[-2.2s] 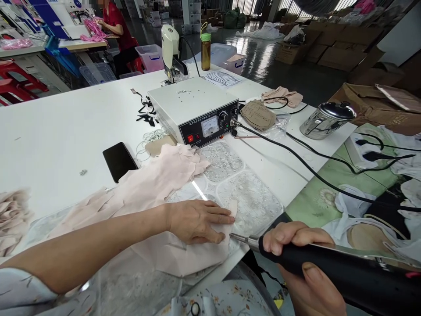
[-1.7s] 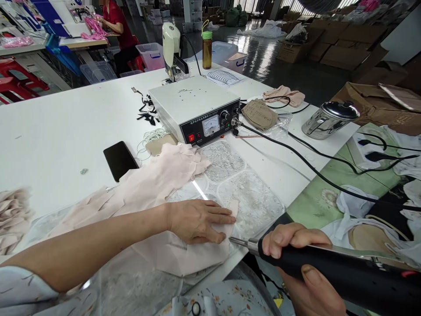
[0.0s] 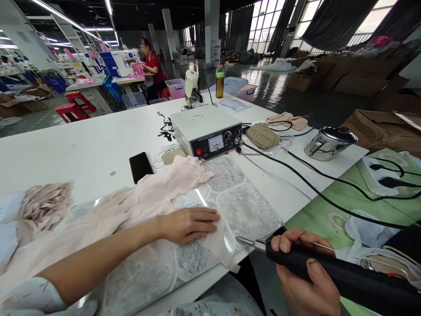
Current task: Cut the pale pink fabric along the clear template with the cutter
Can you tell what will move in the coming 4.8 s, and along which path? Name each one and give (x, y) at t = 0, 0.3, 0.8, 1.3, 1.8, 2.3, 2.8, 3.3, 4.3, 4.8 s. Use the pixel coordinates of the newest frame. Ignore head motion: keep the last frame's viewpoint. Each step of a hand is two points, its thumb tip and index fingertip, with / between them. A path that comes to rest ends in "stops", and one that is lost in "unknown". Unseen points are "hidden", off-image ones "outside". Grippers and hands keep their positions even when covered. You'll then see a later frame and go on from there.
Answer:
black handheld cutter with metal tip: (329, 270) (312, 253) (285, 224) (272, 214) (273, 216) (280, 216) (277, 214) (273, 210) (274, 209) (278, 210)
pale pink fabric piece: (210, 239) (210, 236) (207, 230) stops
left hand: (207, 236)/(219, 233) (208, 231)/(218, 225) (205, 221)/(212, 223) (205, 221)/(204, 226) (209, 222)/(206, 224) (211, 222)/(211, 223) (211, 224)/(210, 223) (209, 224)/(208, 225) stops
right hand: (310, 257)/(305, 244) (294, 242)/(287, 229) (273, 217)/(268, 208) (269, 211)/(263, 204) (271, 213)/(265, 204) (272, 212)/(267, 205) (281, 212)/(278, 205) (277, 207)/(273, 201) (270, 207)/(270, 202) (271, 205)/(271, 201)

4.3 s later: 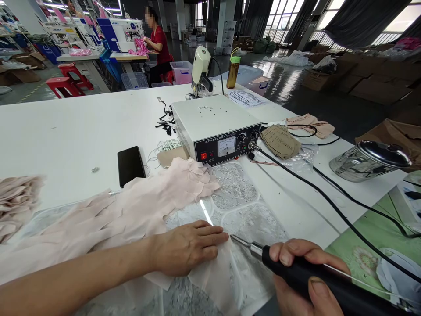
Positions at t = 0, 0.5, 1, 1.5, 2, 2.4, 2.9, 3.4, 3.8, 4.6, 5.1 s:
black handheld cutter with metal tip: (322, 281) (332, 285) outside outside (351, 305) (346, 302) (346, 310) (353, 314) outside outside outside
pale pink fabric piece: (205, 269) (206, 269) (207, 273) (206, 271) (205, 269) (205, 269) (205, 271) (204, 270) (210, 284) (210, 288) (211, 288)
left hand: (205, 257)/(210, 257) (205, 257)/(210, 258) (204, 252)/(228, 253) (203, 253)/(226, 257) (204, 253)/(225, 255) (205, 255)/(225, 255) (206, 256)/(225, 255) (206, 253)/(224, 253) (208, 274)/(228, 273) (204, 277)/(221, 278) (204, 278)/(219, 278)
right hand: (315, 273)/(313, 263) (317, 270)/(314, 261) outside/(325, 299) outside/(341, 299) (325, 283)/(320, 269) (318, 280)/(315, 270) (326, 294)/(321, 282) (332, 298)/(322, 283) outside/(327, 308) outside outside

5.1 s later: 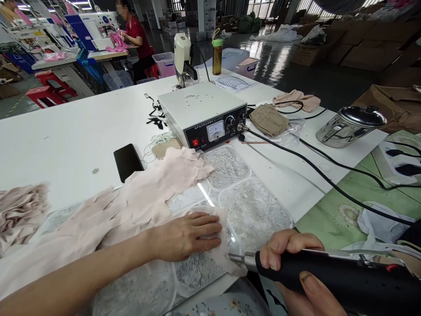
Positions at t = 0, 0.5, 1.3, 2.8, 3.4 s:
black handheld cutter with metal tip: (324, 273) (326, 278) (319, 260) (317, 261) (316, 258)
right hand: (312, 269)/(296, 254) (311, 275)/(297, 260) (305, 254)/(299, 239) (296, 256)/(289, 241) (292, 248)/(287, 235)

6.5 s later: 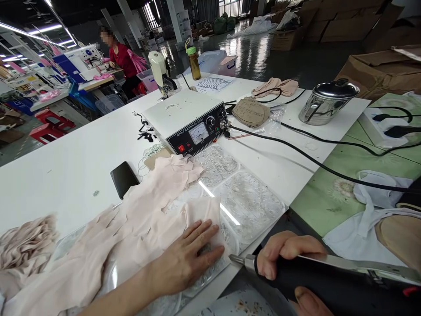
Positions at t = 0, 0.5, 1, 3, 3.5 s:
black handheld cutter with metal tip: hidden hidden (313, 276) (301, 247) (301, 246)

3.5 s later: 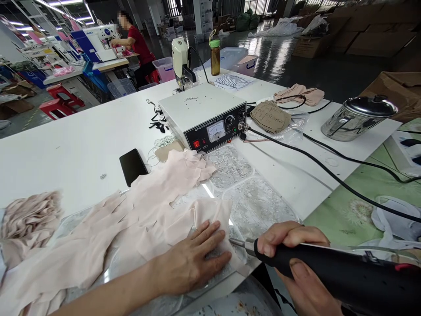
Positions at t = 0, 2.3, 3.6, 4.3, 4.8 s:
black handheld cutter with metal tip: (324, 267) (292, 227) stops
pale pink fabric piece: (192, 226) (153, 268) (133, 314) (139, 276) (174, 272)
left hand: (218, 266)/(229, 255) (167, 224)/(171, 228) outside outside/(131, 294) (162, 282)/(179, 266)
right hand: (292, 251)/(293, 248) (201, 273)/(210, 231) (162, 259)/(168, 265) (184, 253)/(169, 251) (212, 269)/(194, 255)

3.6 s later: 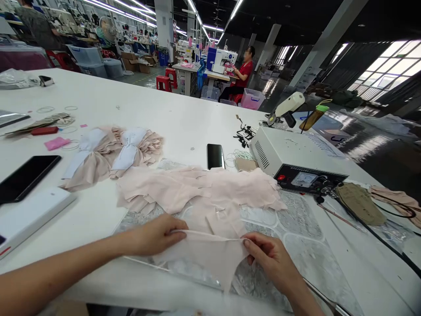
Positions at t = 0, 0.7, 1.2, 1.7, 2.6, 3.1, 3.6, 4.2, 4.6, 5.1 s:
black handheld cutter with metal tip: (335, 307) (335, 307) (335, 307) (335, 307) hidden hidden outside outside outside outside
pale pink fabric piece: (209, 253) (210, 231) (240, 252) (239, 259) (244, 254) stops
left hand: (188, 232)/(185, 245) (192, 241)/(207, 238) (233, 251)/(243, 252) (238, 249)/(256, 253) (265, 253)/(274, 254) (264, 252)/(272, 255) (266, 251)/(272, 256) (264, 252)/(271, 257) (266, 252)/(271, 255) (268, 252)/(271, 255)
right hand: (247, 236)/(240, 243) (247, 245)/(237, 234) (273, 279)/(265, 255) (276, 245)/(271, 229) unknown

